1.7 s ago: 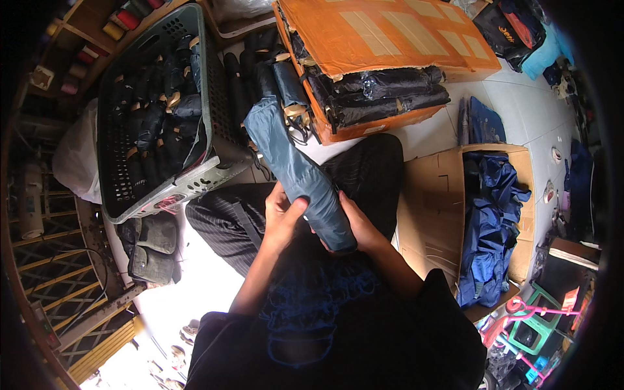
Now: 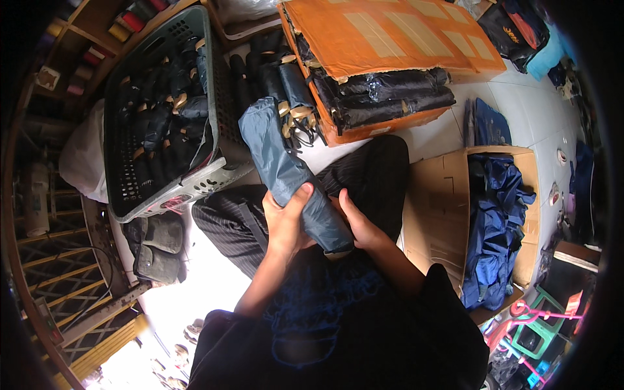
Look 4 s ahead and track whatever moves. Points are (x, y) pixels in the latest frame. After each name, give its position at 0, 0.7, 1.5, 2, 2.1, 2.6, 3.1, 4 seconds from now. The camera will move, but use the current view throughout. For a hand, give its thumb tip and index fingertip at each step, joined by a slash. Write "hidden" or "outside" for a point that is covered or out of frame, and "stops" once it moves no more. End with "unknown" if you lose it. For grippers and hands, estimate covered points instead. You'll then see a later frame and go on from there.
left hand: (304, 186)/(304, 181) (305, 202)/(315, 180) (310, 208)/(314, 174) (300, 172)/(299, 168) (306, 175)/(306, 173) (281, 172)/(289, 159) (329, 197)/(323, 189) (285, 177)/(287, 176)
right hand: (342, 184)/(305, 197) (325, 229)/(315, 216) (328, 220)/(312, 221) (328, 193)/(312, 216) (328, 193)/(310, 215) (322, 201)/(304, 205) (366, 186)/(336, 190) (315, 202)/(315, 195)

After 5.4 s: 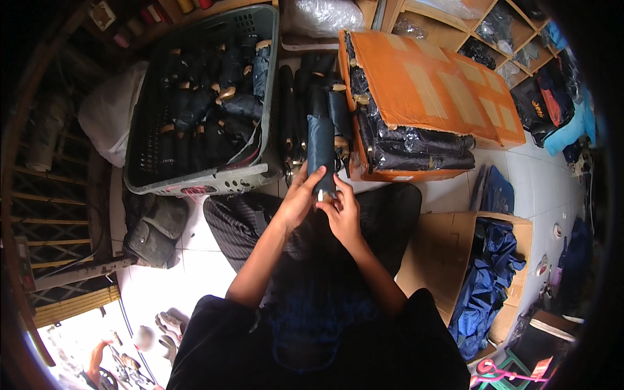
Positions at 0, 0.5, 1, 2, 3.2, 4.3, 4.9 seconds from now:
folded umbrella in blue-grey sleeve: (321, 154) (318, 101) (313, 103) stops
blue-grey umbrella sleeve: hidden hidden hidden (491, 245) (387, 214) (383, 229) (352, 227)
blue-grey umbrella sleeve: hidden hidden hidden hidden hidden (408, 229) (390, 230)
blue-grey umbrella sleeve: hidden hidden hidden hidden hidden (434, 238) (415, 251)
left hand: (321, 168)/(322, 163) (319, 181)/(319, 167) (348, 191)/(352, 187) (492, 251)/(506, 223) (393, 211)/(393, 200) (392, 219)/(394, 212) (361, 218)/(349, 198)
right hand: (316, 205)/(332, 179) (318, 151)/(313, 135) (492, 277)/(492, 271) (491, 263)/(520, 242) (446, 250)/(457, 218) (445, 227)/(449, 223) (438, 246)/(432, 231)

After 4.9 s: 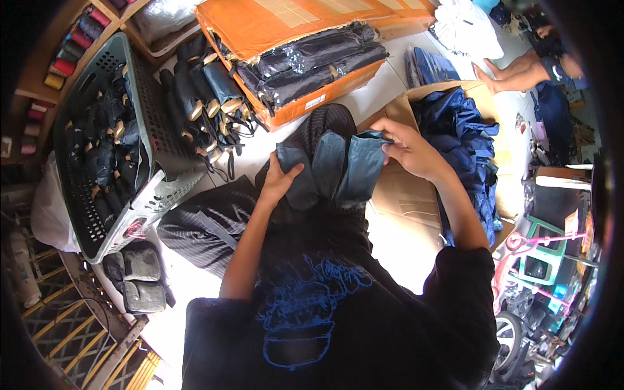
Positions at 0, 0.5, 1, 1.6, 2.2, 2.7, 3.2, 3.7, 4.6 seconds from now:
blue-grey umbrella sleeve: (296, 175) (286, 158) hidden hidden (283, 174) (283, 174) (283, 174) (283, 174) hidden
blue-grey umbrella sleeve: (361, 168) (340, 178) (340, 178) (340, 178) (340, 178) (340, 178) (340, 178) hidden hidden
blue-grey umbrella sleeve: hidden hidden hidden (395, 124) (319, 228) (320, 215) (318, 220) (246, 190) (226, 167)
blue-grey umbrella sleeve: hidden hidden hidden hidden hidden hidden (420, 112) (452, 117) (254, 201)
bunch of navy blue fabric: (463, 151) (463, 151) (463, 151) (463, 151) (460, 160) (454, 161) (462, 167) stops
left hand: (299, 163)/(280, 150) (320, 180)/(317, 171) (320, 156)/(321, 147) (373, 135)/(371, 112) (313, 229)/(315, 223) (309, 211)/(308, 203) (306, 217)/(311, 205) (235, 181)/(240, 179) (248, 194)/(245, 192)
right hand: (384, 150)/(368, 138) (414, 132)/(406, 117) (420, 177)/(424, 163) (426, 107)/(414, 110) (423, 156)/(428, 147) (459, 161)/(456, 152) (419, 116)/(420, 103) (472, 126)/(479, 128) (262, 173)/(263, 169)

